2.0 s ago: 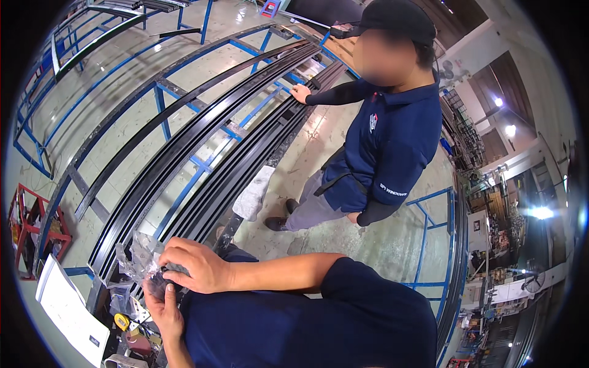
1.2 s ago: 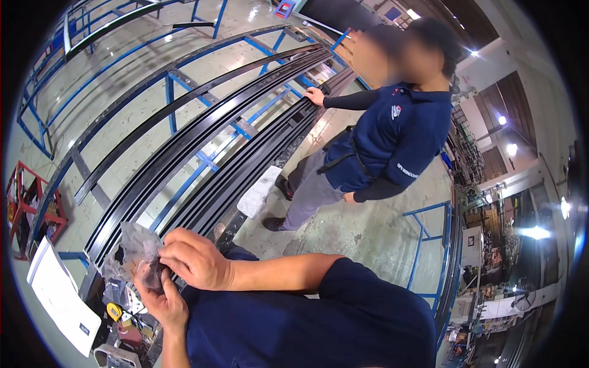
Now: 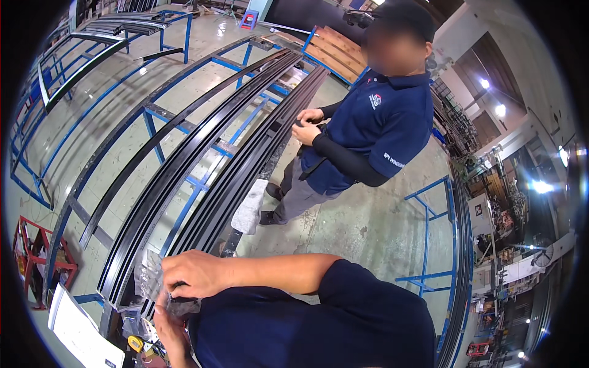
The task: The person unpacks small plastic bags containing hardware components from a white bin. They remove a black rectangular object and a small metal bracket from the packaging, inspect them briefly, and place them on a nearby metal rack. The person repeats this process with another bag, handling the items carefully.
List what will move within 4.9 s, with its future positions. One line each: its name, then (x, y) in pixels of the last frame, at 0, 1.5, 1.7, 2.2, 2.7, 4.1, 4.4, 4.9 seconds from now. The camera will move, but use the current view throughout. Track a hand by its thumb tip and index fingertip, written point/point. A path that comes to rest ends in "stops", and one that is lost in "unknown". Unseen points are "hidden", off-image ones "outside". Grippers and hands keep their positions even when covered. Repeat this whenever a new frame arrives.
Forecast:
large clear labelled bag of hardware: (150, 273) (160, 299) (159, 303) (155, 308) (151, 304) (143, 310) (136, 308) (127, 311)
small clear plastic bag: hidden hidden (201, 322) (194, 324) (191, 318) (181, 311) (179, 313) (174, 317)
black rectangular hardware piece: hidden hidden hidden (189, 321) (185, 312) (172, 314) (167, 314) (166, 317)
left hand: (154, 306)/(166, 289) (178, 312)/(184, 316) (183, 308)/(190, 315) (172, 311)/(181, 320) (180, 318)/(180, 315) (162, 322)/(168, 321) (157, 322)/(161, 320) (151, 326)/(151, 320)
right hand: (179, 293)/(175, 289) (191, 318)/(196, 315) (201, 317)/(199, 314) (211, 327)/(212, 325) (196, 313)/(191, 307) (185, 293)/(183, 289) (185, 309)/(175, 299) (179, 313)/(170, 303)

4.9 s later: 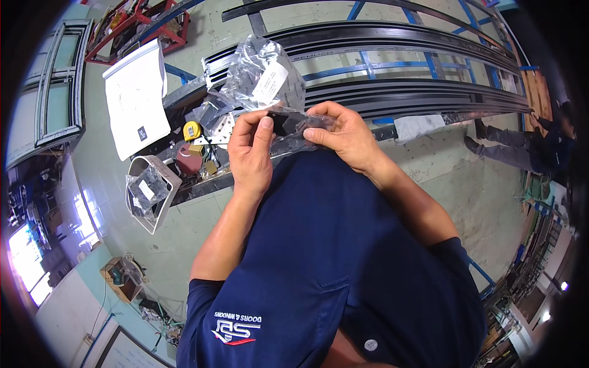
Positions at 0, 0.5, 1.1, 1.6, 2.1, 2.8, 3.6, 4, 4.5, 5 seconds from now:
large clear labelled bag of hardware: (262, 78) (210, 94) (236, 104) (203, 149) (150, 161) (202, 154) (193, 181) stops
small clear plastic bag: (299, 132) (297, 136) (298, 153) (300, 152) (306, 140) (314, 139) (297, 130) (299, 132) (298, 145) (289, 165)
black rectangular hardware piece: (290, 124) (295, 135) (301, 152) (306, 150) (312, 134) (318, 134) (283, 123) (269, 113) (231, 132) (245, 134)
left hand: (266, 117)/(269, 112) (212, 118)/(199, 111) (246, 141)/(239, 133) (245, 127)/(223, 105) (160, 163)/(155, 162) (207, 160)/(198, 163) (251, 138)/(242, 120) (239, 103)/(245, 102) (202, 113)/(221, 105) (214, 115)/(230, 87)
right hand: (307, 133)/(306, 117) (318, 141)/(314, 123) (315, 155)/(310, 131) (318, 155)/(312, 135) (331, 139)/(323, 122) (336, 143)/(331, 124) (311, 127)/(306, 113) (312, 129)/(307, 112) (315, 138)/(299, 126) (274, 170)/(284, 155)

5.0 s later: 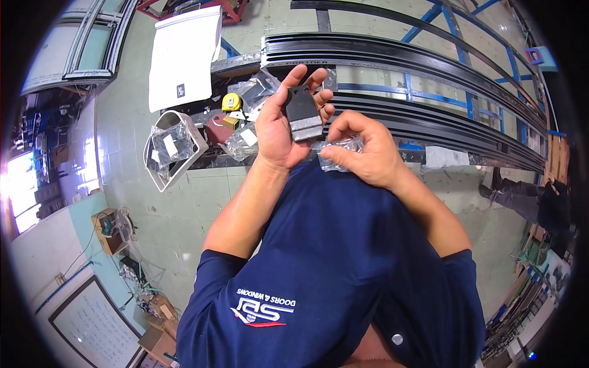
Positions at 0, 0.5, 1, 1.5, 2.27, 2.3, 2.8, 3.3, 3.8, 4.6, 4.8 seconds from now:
small clear plastic bag: (339, 153) (346, 153) (351, 147) (349, 144) (350, 141) (350, 141) (360, 138) (354, 141) (357, 143) (364, 140) (364, 140)
black rectangular hardware piece: (303, 113) (318, 117) (323, 111) (319, 108) (322, 105) (322, 106) (324, 119) (317, 115) (324, 107) (339, 116) (338, 116)
left hand: (280, 86)/(302, 66) (289, 88)/(319, 66) (322, 103)/(331, 79) (304, 93)/(330, 84) (308, 98)/(310, 77) (309, 97)/(309, 76) (317, 104)/(318, 83) (298, 101)/(321, 74) (331, 117)/(315, 71) (349, 143)/(340, 82) (352, 142)/(339, 83)
right hand: (324, 154)/(336, 143) (327, 149)/(332, 137) (334, 137)/(336, 133) (326, 139)/(332, 131) (333, 135)/(334, 118) (332, 136)/(333, 119) (337, 131)/(335, 123) (330, 144)/(334, 122) (338, 133)/(341, 113) (342, 128)/(342, 123) (345, 127)/(344, 124)

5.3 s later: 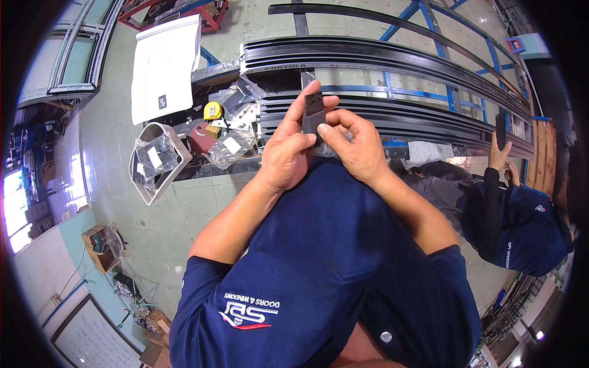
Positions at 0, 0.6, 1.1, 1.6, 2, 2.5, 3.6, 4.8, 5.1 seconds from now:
small clear plastic bag: (339, 143) (335, 144) (347, 137) (349, 140) (321, 99) (325, 97) (329, 98) (343, 89) (342, 89)
black rectangular hardware piece: (314, 117) (305, 120) (304, 116) (311, 122) (280, 103) (282, 108) (286, 112) (292, 117) (299, 125)
left hand: (315, 137)/(315, 84) (297, 122)/(312, 90) (329, 129)/(317, 96) (333, 134)/(330, 99) (310, 109)/(293, 87) (313, 117)/(295, 90) (317, 122)/(299, 92) (277, 103)/(294, 85) (305, 115)/(299, 92)
right hand: (320, 128)/(324, 127) (330, 120)/(325, 122) (359, 97)/(330, 114) (354, 96)/(323, 118) (340, 115)/(335, 115) (337, 119)/(340, 110) (329, 127)/(335, 105) (345, 117)/(349, 97) (347, 116)/(352, 97)

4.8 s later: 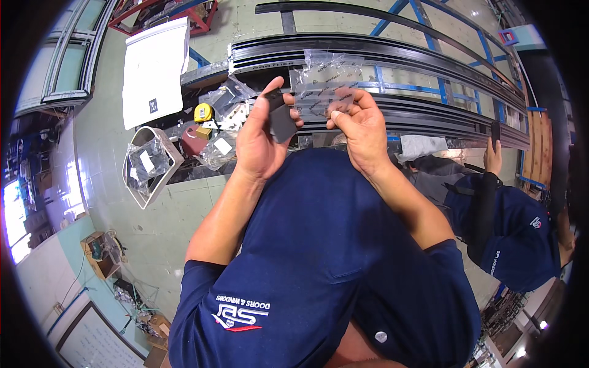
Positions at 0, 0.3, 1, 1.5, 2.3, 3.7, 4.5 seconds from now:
small clear plastic bag: (329, 85) (329, 85) (331, 85) (296, 91) (293, 109) (289, 128) (298, 131)
black rectangular hardware piece: (279, 115) (286, 122) (288, 123) (299, 135) (350, 82) (327, 107) (336, 115)
left hand: (263, 101)/(280, 82) (292, 112)/(286, 90) (265, 99)/(286, 89) (289, 102)/(295, 97) (286, 114)/(277, 105) (287, 127)/(288, 108) (297, 130)/(294, 122)
right hand: (333, 112)/(337, 92) (335, 111)/(340, 92) (336, 111)/(341, 93) (312, 127)/(317, 107) (358, 87)/(357, 71) (321, 121)/(320, 100) (326, 118)/(331, 104)

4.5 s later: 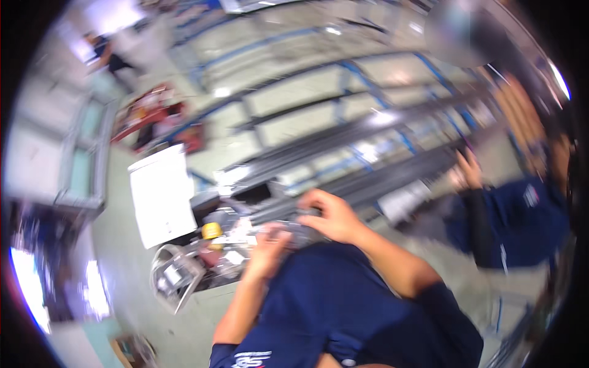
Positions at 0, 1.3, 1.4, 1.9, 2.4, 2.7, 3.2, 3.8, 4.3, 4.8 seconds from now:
small clear plastic bag: (287, 235) (285, 220) (284, 221) (290, 215) (284, 217) (277, 224) (282, 224) (283, 218) (283, 203) (290, 226)
black rectangular hardware piece: (309, 215) (310, 209) (309, 203) (309, 206) (306, 203) (301, 204) (298, 212) (293, 213) (298, 203) (294, 225)
left hand: (285, 235)/(283, 228) (269, 220)/(276, 213) (271, 221)/(276, 215) (289, 220)/(286, 218) (287, 222)/(281, 224) (278, 227)/(268, 224) (284, 227)/(278, 217) (287, 218)/(286, 206) (283, 209)/(285, 201) (299, 236)/(291, 218)
right hand: (302, 221)/(303, 208) (307, 206)/(308, 196) (310, 199)/(311, 189) (317, 196)/(317, 188) (305, 200)/(307, 189) (303, 200)/(304, 190) (299, 213)/(302, 198) (293, 222)/(288, 201) (304, 199)/(302, 196) (304, 221)/(297, 221)

